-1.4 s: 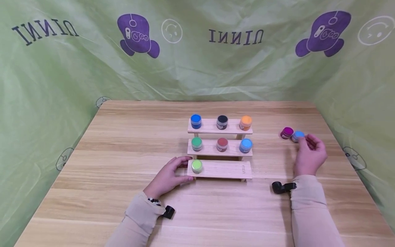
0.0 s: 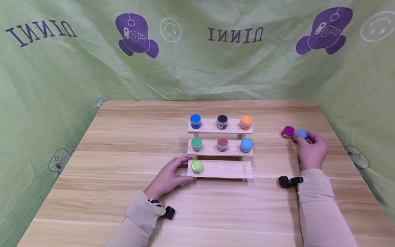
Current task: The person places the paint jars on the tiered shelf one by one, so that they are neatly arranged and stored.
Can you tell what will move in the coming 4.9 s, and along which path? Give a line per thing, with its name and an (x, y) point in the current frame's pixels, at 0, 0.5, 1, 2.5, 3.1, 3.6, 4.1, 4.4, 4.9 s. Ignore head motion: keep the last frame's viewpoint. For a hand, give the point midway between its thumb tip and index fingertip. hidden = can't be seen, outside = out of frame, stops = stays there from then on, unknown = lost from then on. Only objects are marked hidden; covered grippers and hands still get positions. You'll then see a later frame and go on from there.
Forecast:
light blue paint jar: (300, 135) (297, 139) (294, 141) (268, 152) (271, 154) (259, 160) (249, 162) (244, 164) (234, 166)
right hand: (302, 133) (301, 136) (297, 137) (271, 148) (272, 149) (261, 155) (252, 159) (247, 161) (237, 164)

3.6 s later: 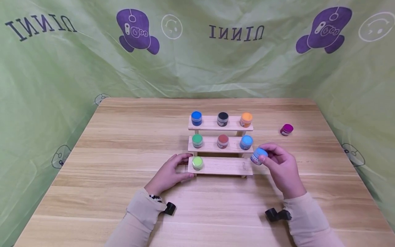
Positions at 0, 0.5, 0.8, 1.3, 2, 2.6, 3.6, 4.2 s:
light blue paint jar: (259, 156) (250, 159) (245, 161) (235, 162) (225, 165) stops
right hand: (261, 152) (252, 156) (247, 158) (237, 161) (225, 166) (223, 164) (233, 161) (247, 156)

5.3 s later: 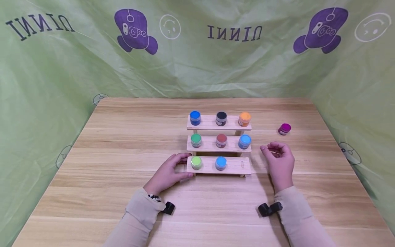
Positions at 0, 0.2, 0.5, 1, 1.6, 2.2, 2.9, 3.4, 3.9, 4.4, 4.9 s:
magenta paint jar: (285, 129) (285, 129) (285, 129) (285, 129) (285, 129) (286, 128) (284, 131) (282, 135) (280, 137) (275, 136) (273, 139)
right hand: (267, 145) (271, 143) (276, 139) (282, 134) (290, 125) (290, 125) (287, 128) (284, 132) (281, 133) (277, 133) (275, 136)

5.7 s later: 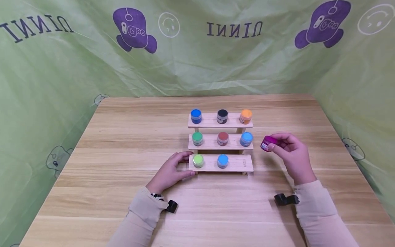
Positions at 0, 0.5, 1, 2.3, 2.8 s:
magenta paint jar: (268, 143) (267, 147) (266, 150) (251, 160) hidden
right hand: (271, 140) (270, 144) (268, 149) (250, 159) unknown

